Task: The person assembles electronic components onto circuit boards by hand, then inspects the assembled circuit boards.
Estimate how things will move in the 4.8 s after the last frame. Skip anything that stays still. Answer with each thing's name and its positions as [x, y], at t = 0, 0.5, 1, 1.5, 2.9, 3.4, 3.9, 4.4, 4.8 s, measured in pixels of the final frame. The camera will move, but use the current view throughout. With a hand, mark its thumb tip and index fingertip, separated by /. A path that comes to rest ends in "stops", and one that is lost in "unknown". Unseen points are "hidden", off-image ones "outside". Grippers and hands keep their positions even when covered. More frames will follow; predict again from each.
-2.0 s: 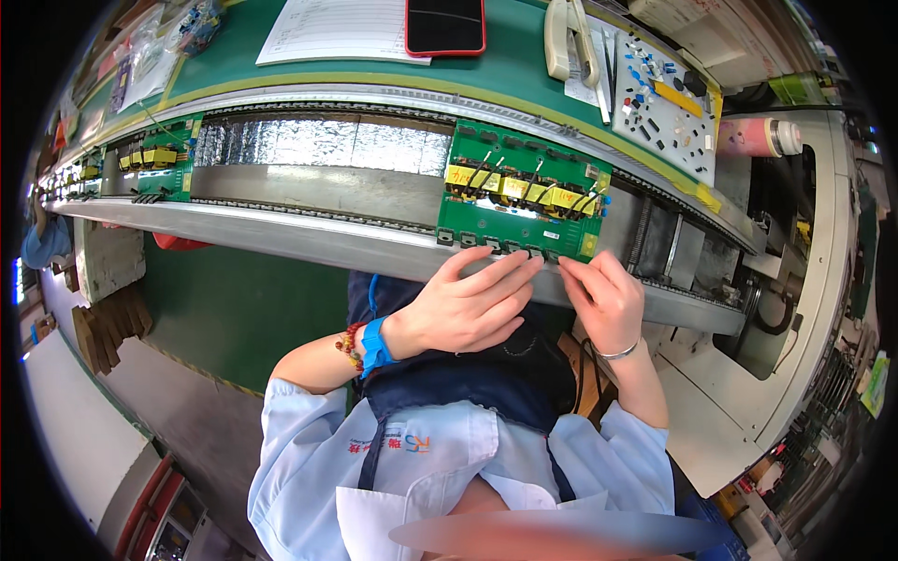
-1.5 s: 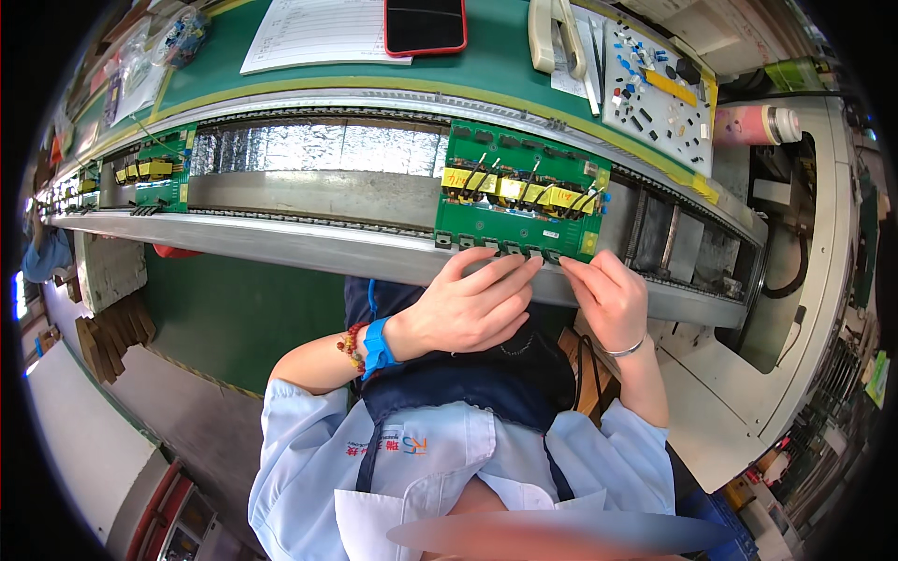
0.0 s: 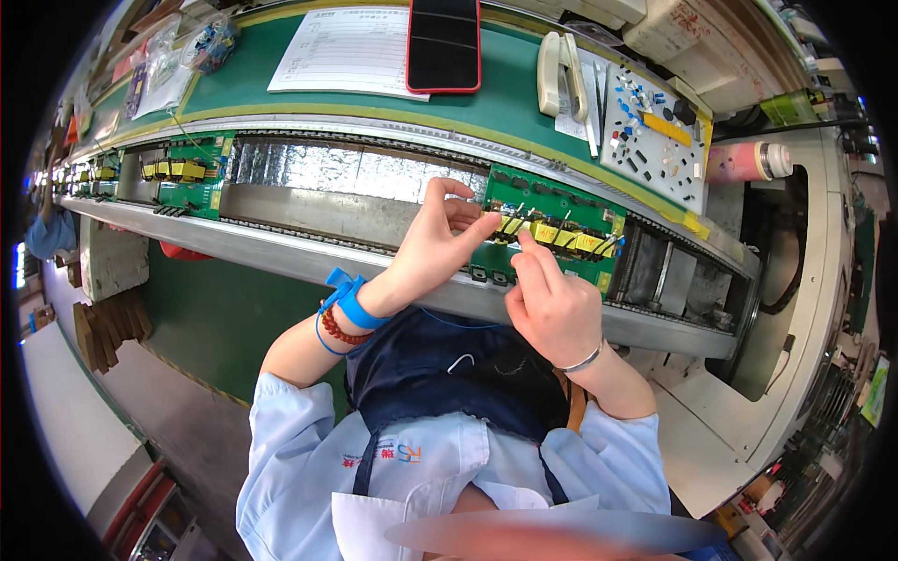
green circuit board with yellow transformers: [550, 233] [559, 235] [567, 239] [574, 246] [587, 255] [594, 253] [609, 254] [619, 258] [623, 259]
left hand: [496, 219]/[467, 193] [493, 238]/[485, 210] [538, 285]/[537, 281] [545, 291]/[551, 282] [594, 302]/[591, 301] [601, 302]/[603, 299] [599, 216]/[598, 216] [574, 227]/[582, 200] [598, 239]/[608, 210]
right hand: [522, 284]/[520, 264] [575, 291]/[575, 263] [578, 285]/[577, 250] [582, 290]/[584, 258] [625, 296]/[630, 275] [638, 295]/[638, 276] [659, 230]/[627, 220] [683, 256]/[667, 222] [687, 250]/[670, 214]

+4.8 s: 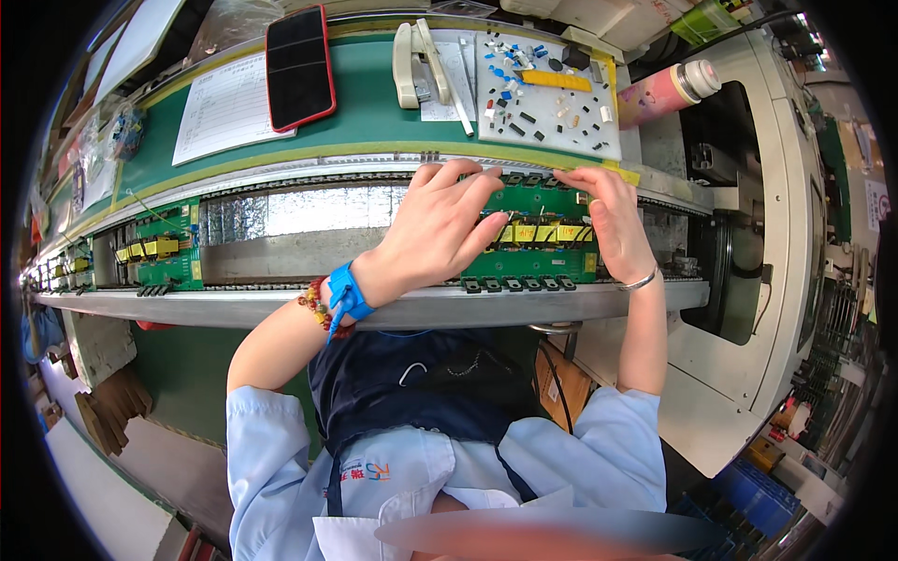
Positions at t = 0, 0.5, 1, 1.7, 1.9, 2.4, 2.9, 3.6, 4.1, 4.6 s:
green circuit board with yellow transformers: [529, 233] [540, 235] [546, 232] [555, 234] [557, 234] [563, 239] [572, 229] [581, 230] [587, 232] [592, 233]
left hand: [494, 220]/[498, 186] [524, 223]/[530, 186] [507, 219]/[517, 189] [517, 233]/[480, 209] [521, 232]/[482, 206] [531, 238]/[490, 207] [546, 229]/[505, 205] [571, 303]/[566, 289] [583, 279]/[585, 272] [591, 273]/[592, 268]
right hand: [598, 203]/[578, 170] [618, 208]/[604, 183] [609, 206]/[595, 181] [550, 285]/[548, 267] [548, 284]/[547, 264] [551, 280]/[552, 255] [566, 273]/[566, 251] [613, 272]/[622, 240] [617, 273]/[616, 244] [623, 270]/[621, 245]

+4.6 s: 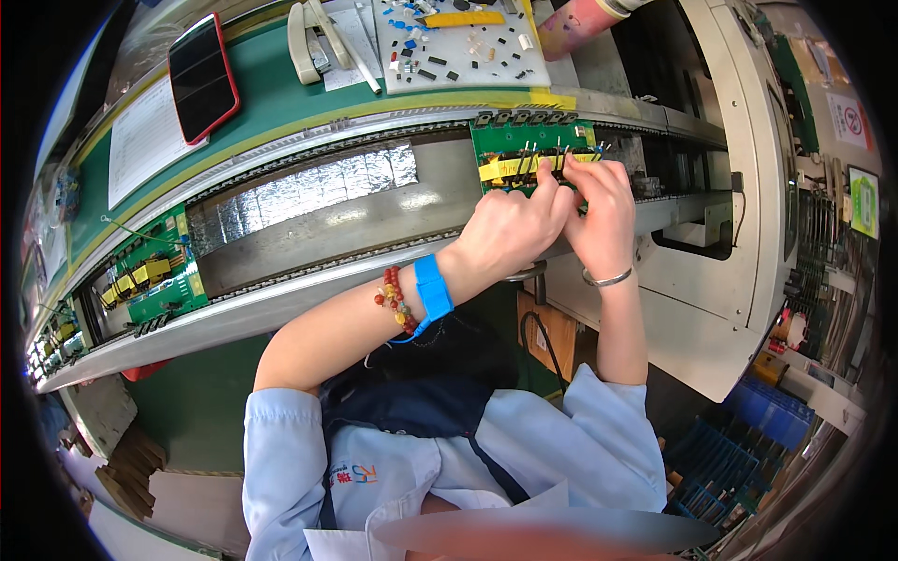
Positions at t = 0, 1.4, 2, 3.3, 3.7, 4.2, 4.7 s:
thin yellow-green wire: [135, 231] [135, 231] [135, 231] [140, 259] [255, 278] [520, 310] [686, 164]
green circuit board with yellow transformers: [536, 165] [551, 160] [565, 163] [630, 157] stops
left hand: [541, 206]/[541, 200] [456, 272]/[474, 257] [372, 243]/[363, 214] [199, 252]/[181, 224] [173, 252]/[161, 241] [453, 281]/[468, 259] [402, 251]/[415, 245]
right hand: [576, 197]/[568, 171] [615, 181]/[619, 151] [460, 189]/[495, 160] [686, 143]/[682, 148] [697, 160]/[704, 161] [479, 279]/[476, 262] [681, 162]/[684, 159]

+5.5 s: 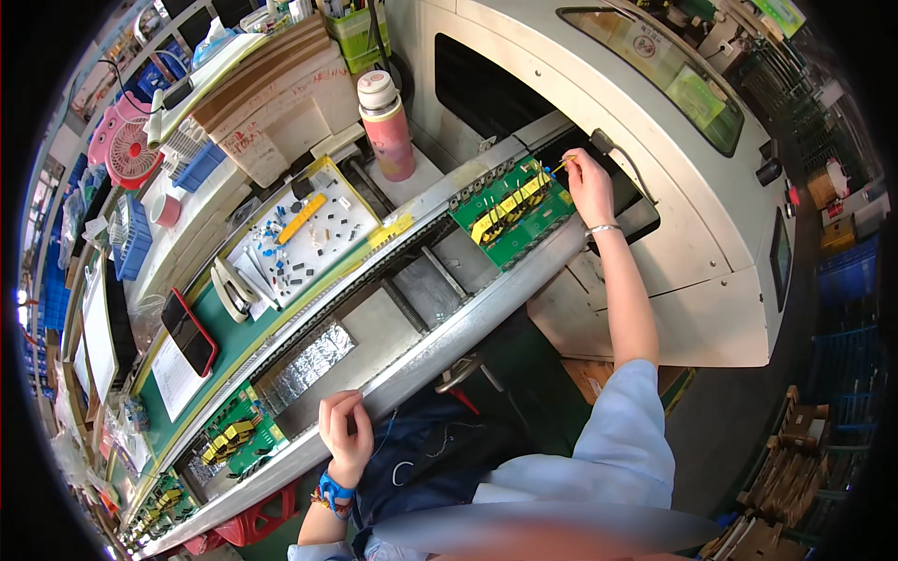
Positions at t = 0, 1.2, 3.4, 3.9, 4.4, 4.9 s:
green circuit board with yellow transformers: [511, 209] [511, 209] [587, 171] [522, 194] stops
left hand: [356, 404]/[357, 399] [353, 407]/[356, 403] [386, 423]/[383, 419] [317, 453]/[305, 451] [298, 456]/[285, 451] [323, 437]/[308, 427]
right hand: [568, 162]/[568, 155] [562, 163]/[563, 162] [535, 195]/[548, 192] [353, 273]/[345, 257] [306, 350]/[307, 345] [319, 391]/[316, 405]

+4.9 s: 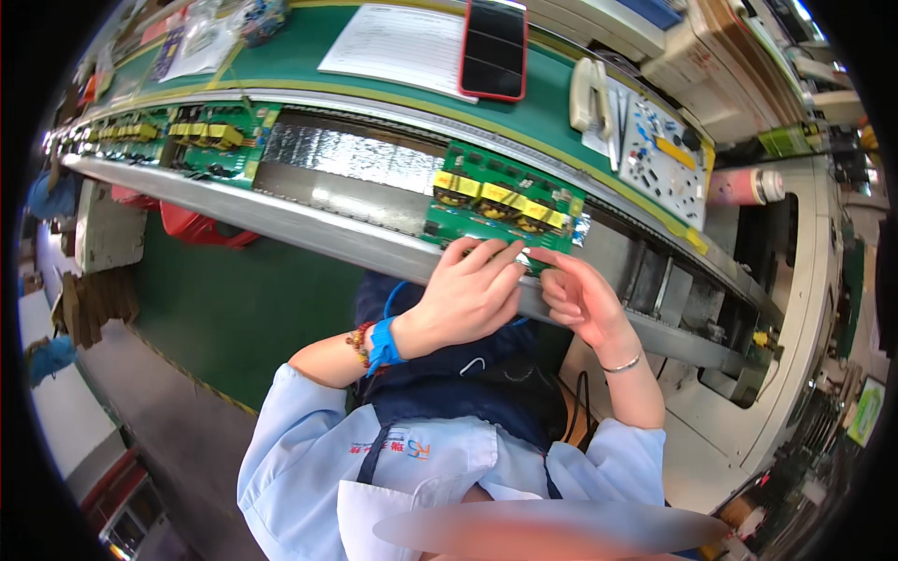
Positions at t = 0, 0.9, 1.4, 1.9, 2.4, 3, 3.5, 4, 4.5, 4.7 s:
left hand: [512, 289]/[519, 270] [409, 271]/[409, 263] [389, 259]/[395, 239] [392, 269]/[399, 252] [410, 289]/[421, 271] [394, 218]/[408, 193] [460, 154]/[472, 165] [487, 165]/[502, 170] [497, 178]/[516, 159] [507, 187]/[526, 163]
right hand: [562, 259]/[532, 257] [583, 272]/[574, 265] [584, 277]/[575, 262] [547, 302]/[538, 287] [532, 322]/[518, 299] [596, 256]/[593, 234] [565, 181]/[530, 187] [610, 200]/[587, 194] [592, 205]/[584, 185] [583, 206]/[575, 183]

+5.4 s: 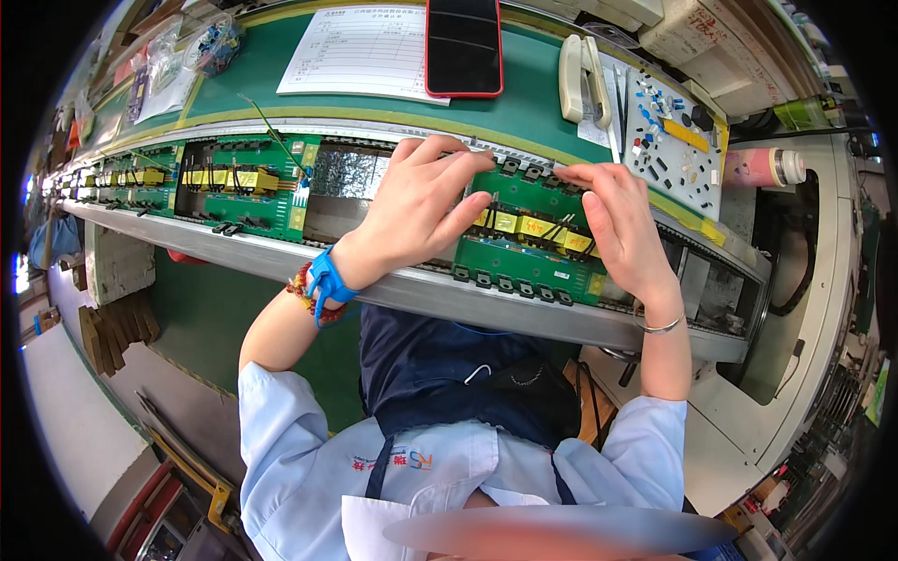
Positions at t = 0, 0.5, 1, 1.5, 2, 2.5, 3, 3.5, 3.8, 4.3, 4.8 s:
left hand: [479, 189]/[491, 158] [481, 214]/[459, 182] [502, 229]/[471, 198] [482, 247]/[479, 219] [544, 302]/[542, 295] [548, 306]/[547, 302] [540, 298]/[548, 295] [581, 313]/[589, 307] [592, 314]/[593, 309] [592, 314]/[600, 310] [316, 246]/[311, 243]
right hand: [583, 197]/[571, 175] [565, 265]/[560, 228] [533, 298]/[530, 280] [574, 298]/[576, 268] [578, 297]/[581, 262] [587, 301]/[589, 268] [591, 305]/[593, 269] [627, 303]/[633, 274] [625, 309]/[634, 278] [632, 311]/[640, 281] [676, 282]/[670, 273]

